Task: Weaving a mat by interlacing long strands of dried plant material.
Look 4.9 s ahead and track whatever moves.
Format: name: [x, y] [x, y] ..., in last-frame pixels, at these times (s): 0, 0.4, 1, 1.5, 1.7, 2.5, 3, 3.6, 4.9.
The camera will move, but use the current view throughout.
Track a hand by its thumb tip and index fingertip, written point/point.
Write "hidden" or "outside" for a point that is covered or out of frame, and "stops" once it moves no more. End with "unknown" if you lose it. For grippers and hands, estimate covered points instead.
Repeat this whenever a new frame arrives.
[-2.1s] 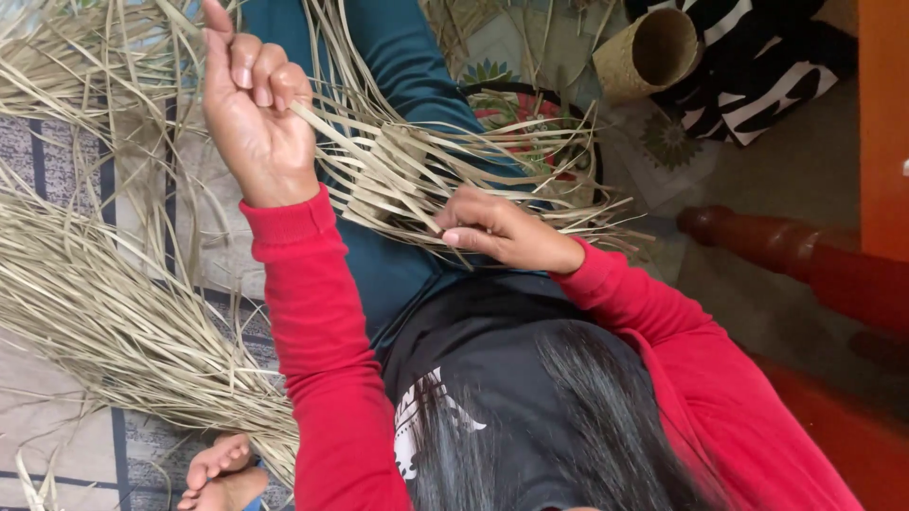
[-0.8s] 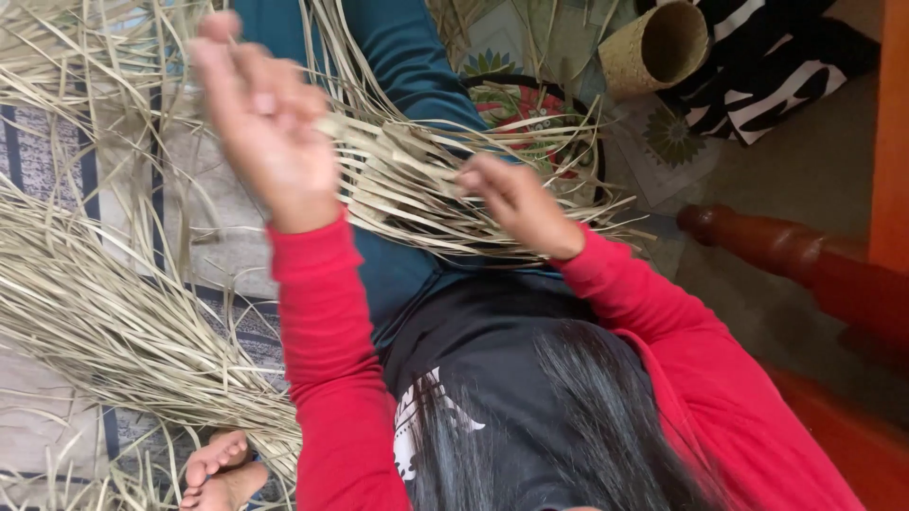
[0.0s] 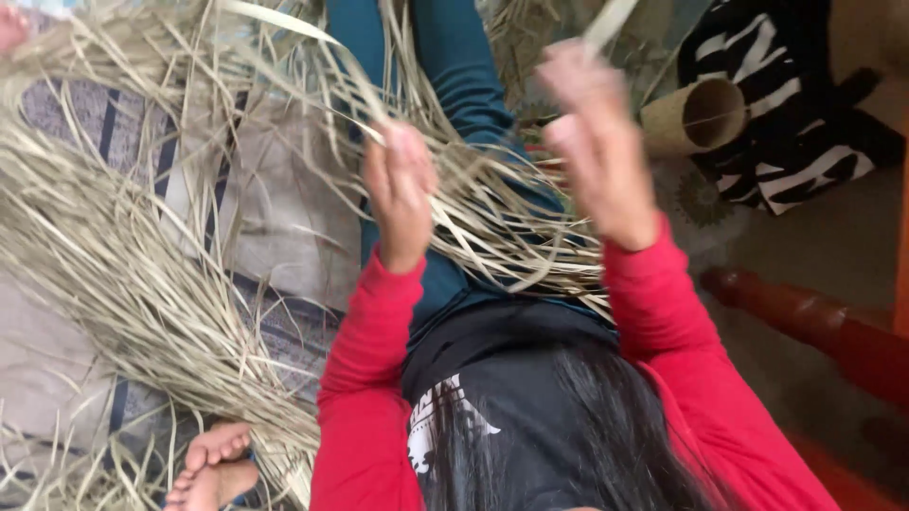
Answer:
single long dried strand: [348, 64] [502, 90] [537, 221] [581, 48] outside [462, 218] [472, 172] [484, 132] [569, 172]
left hand: [390, 139]/[412, 141] [493, 176]/[510, 176] [531, 246]/[524, 261] unknown
right hand: [563, 126]/[552, 66] [494, 147]/[472, 153] [584, 119]/[549, 135] unknown

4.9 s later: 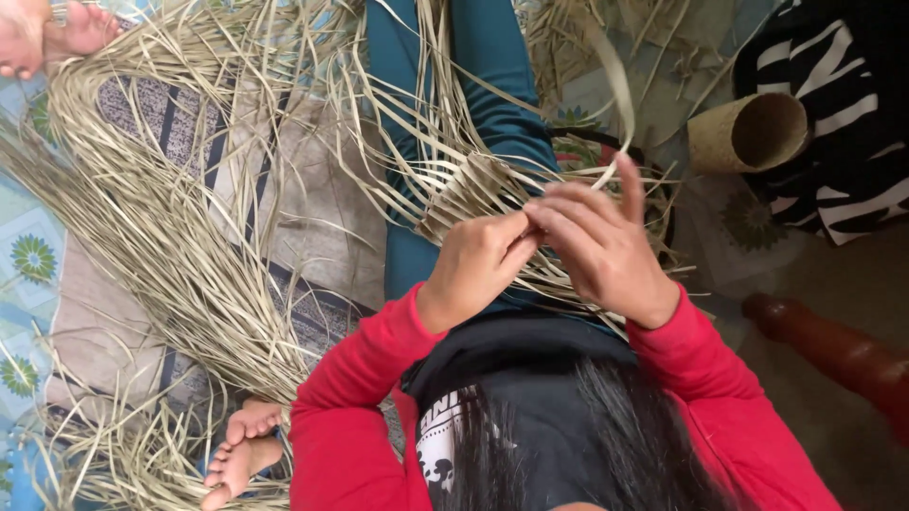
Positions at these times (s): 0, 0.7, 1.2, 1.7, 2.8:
single long dried strand: [604, 177] [535, 197] [503, 165] hidden [444, 192]
left hand: [542, 234]/[530, 248] [387, 381]/[385, 386] unknown
right hand: [552, 234]/[532, 212] [589, 155]/[574, 157] [692, 95]/[679, 95] unknown

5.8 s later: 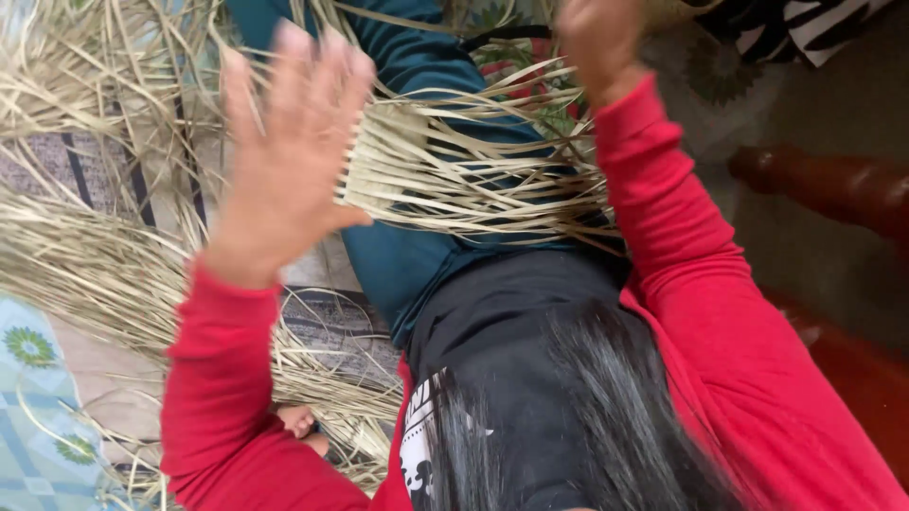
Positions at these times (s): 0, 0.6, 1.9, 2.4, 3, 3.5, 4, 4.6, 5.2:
partly woven straw mat: [384, 159] [374, 218] [259, 133] [226, 86] [211, 72] [260, 50] [221, 32] [381, 109] [360, 143]
single long dried strand: hidden [515, 140] hidden [393, 28] outside [703, 92] stops
left hand: [402, 213]/[367, 60] [403, 270]/[387, 247] [360, 116]/[409, 68] [368, 106]/[353, 55] [358, 124]/[354, 107] [311, 90]/outside [306, 115]/[143, 120] [238, 10]/[202, 4] [333, 161]/[301, 139]
right hand: outside [508, 206]/[515, 202] [413, 72]/[412, 60] [443, 181]/[419, 160] [520, 102]/[492, 65] [455, 169]/[441, 168] [524, 173]/[525, 181] [566, 199]/[576, 189] [547, 208]/[555, 207]

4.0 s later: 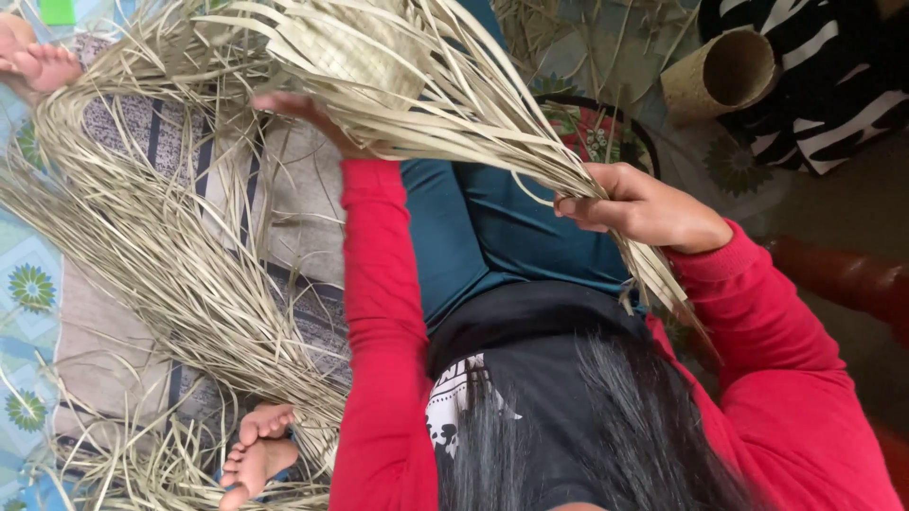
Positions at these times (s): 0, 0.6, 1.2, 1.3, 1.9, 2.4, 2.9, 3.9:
partly woven straw mat: [355, 57] [447, 149] [426, 164] [421, 169] [427, 181] [434, 184] [425, 187] [458, 153]
left hand: [397, 133]/[276, 101] [357, 49]/[328, 38] [411, 171]/[394, 146] [407, 172]/[386, 145] [404, 171]/[376, 150] [424, 168]/[419, 153] [350, 209]/[352, 181] [436, 200]/[409, 190]
right hand: [572, 211]/[571, 217] [590, 257]/[600, 250] [571, 262]/[578, 262] [571, 262]/[577, 262] [572, 265]/[577, 264] [571, 262]/[576, 263] [581, 277]/[580, 269] [588, 256]/[590, 260]

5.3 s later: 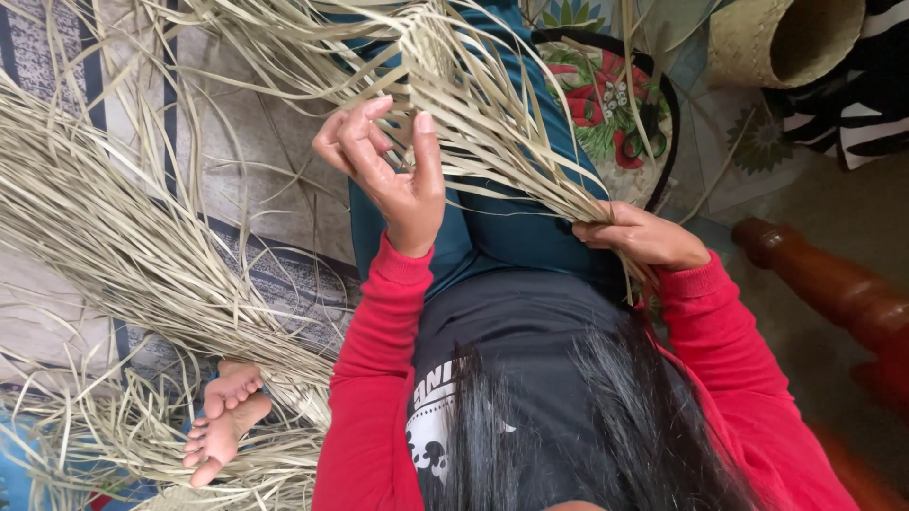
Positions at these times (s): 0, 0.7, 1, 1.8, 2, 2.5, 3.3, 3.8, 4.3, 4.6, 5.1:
partly woven straw mat: [430, 64] [408, 81] [398, 105] [402, 126] [406, 123] [426, 125] [432, 139] [447, 138] [429, 161] [419, 164] [435, 163]
single long dried strand: hidden hidden hidden hidden hidden [525, 104] [538, 86] [558, 76] [589, 74] [492, 80] [523, 130]
left hand: [425, 109]/[392, 99] [389, 115]/[344, 78] [366, 146]/[343, 119] [361, 163]/[353, 154] [366, 166]/[358, 150] [401, 187]/[389, 163] [404, 197]/[401, 195] [430, 192]/[419, 187] [399, 216]/[394, 220] [392, 219]/[383, 222] [405, 213]/[397, 217]
right hand: [584, 235]/[574, 237] [572, 241]/[561, 226] [568, 250]/[581, 244] [575, 276]/[598, 258] [586, 278]/[611, 243] [550, 193]/[559, 163] [517, 158]/[518, 156] [562, 141]/[570, 145] [570, 137]/[582, 134] [474, 168]/[496, 147] [501, 220]/[519, 208]

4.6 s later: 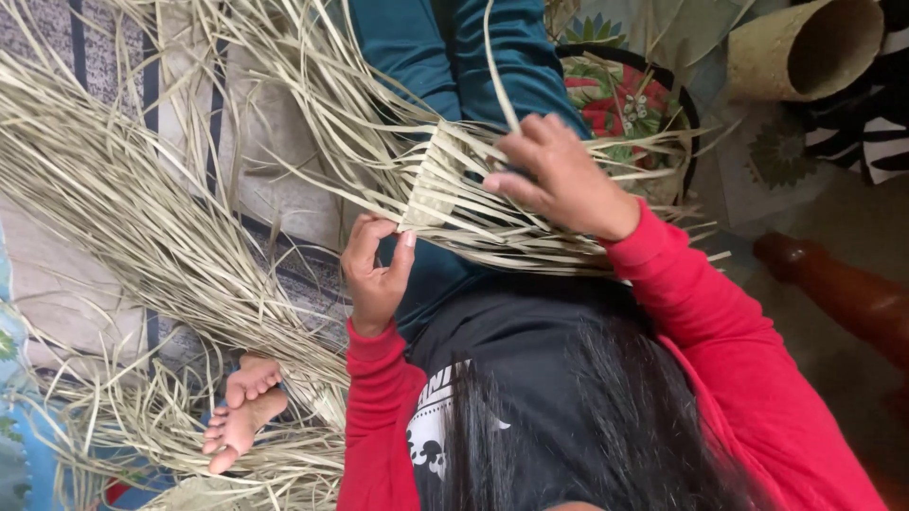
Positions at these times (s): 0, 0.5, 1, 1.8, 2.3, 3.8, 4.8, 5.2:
partly woven straw mat: [438, 177] [452, 175] [462, 174] [456, 176] [458, 172] [459, 176] [452, 115] [436, 109]
single long dried strand: [503, 99] [534, 143] [551, 154] [546, 126] [514, 152] [506, 135] [543, 62] [537, 70]
left hand: [412, 228]/[404, 230] [424, 223]/[416, 226] [434, 223]/[428, 221] [449, 212]/[435, 226] [451, 215]/[437, 230] [453, 222]/[440, 234] outside outside
right hand: [488, 181]/[510, 161] [513, 227]/[530, 217] [511, 230]/[529, 229] [517, 219]/[530, 171] [490, 226]/[477, 200] [492, 209]/[482, 155] [532, 145]/[546, 124] [534, 187]/[545, 181]

